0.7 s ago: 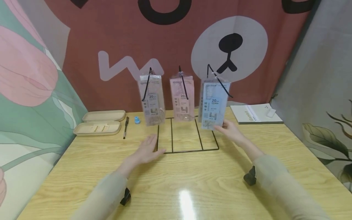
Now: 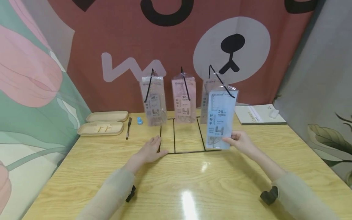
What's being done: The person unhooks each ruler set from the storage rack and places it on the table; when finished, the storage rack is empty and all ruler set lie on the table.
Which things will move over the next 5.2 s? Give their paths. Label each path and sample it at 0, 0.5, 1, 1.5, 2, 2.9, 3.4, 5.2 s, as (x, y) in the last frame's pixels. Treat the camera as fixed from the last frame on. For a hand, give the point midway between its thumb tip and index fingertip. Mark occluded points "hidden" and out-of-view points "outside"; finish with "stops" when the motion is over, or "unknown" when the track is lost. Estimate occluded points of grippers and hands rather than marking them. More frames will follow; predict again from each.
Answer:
blue ruler set: (221, 119) (246, 137) (252, 141) (243, 153) (242, 157) stops
grey-mauve ruler set: (207, 98) (207, 98) (207, 98) (207, 98) (207, 98) (212, 103) (220, 119) hidden
right hand: (224, 138) (246, 156) (263, 155) (262, 162) (243, 131) (214, 117) (224, 136) unknown

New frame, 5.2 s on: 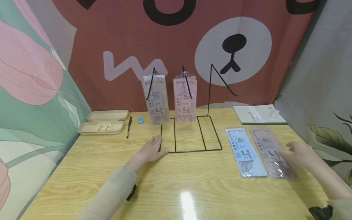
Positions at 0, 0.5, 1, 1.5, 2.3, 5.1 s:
pink ruler set: (185, 99) (185, 99) (185, 99) (184, 101) (187, 114) (296, 149)

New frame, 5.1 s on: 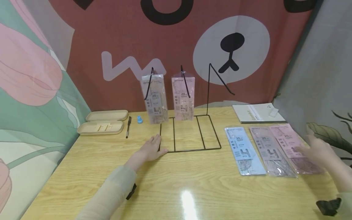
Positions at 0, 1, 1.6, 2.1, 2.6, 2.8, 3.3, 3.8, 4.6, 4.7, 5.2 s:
grey-mauve ruler set: (155, 101) (155, 101) (155, 101) (155, 101) (157, 100) (157, 100) (157, 113) (145, 133) (141, 155) (141, 155) (146, 155)
right hand: (303, 141) (215, 138) (212, 139) stops

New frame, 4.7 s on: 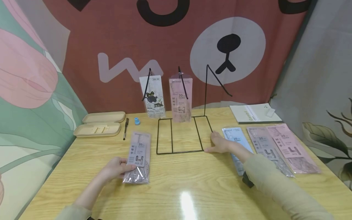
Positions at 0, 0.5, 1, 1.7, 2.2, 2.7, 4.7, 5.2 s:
white cartoon cat ruler set: (153, 97) (153, 97) (153, 97) (153, 96) (154, 98) (152, 110) (118, 157) (118, 157)
left hand: (137, 167) (133, 135) (145, 113) (151, 108) (156, 112) (152, 130) (114, 146) (153, 122)

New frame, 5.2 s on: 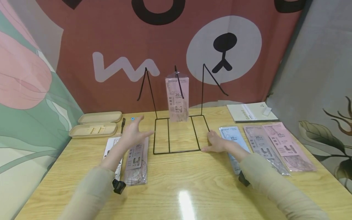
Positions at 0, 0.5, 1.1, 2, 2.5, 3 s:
pink ruler set: (178, 99) (178, 99) (177, 99) (181, 120) (161, 141) hidden
left hand: (149, 122) (170, 111) (178, 111) (181, 137) (162, 157) unknown

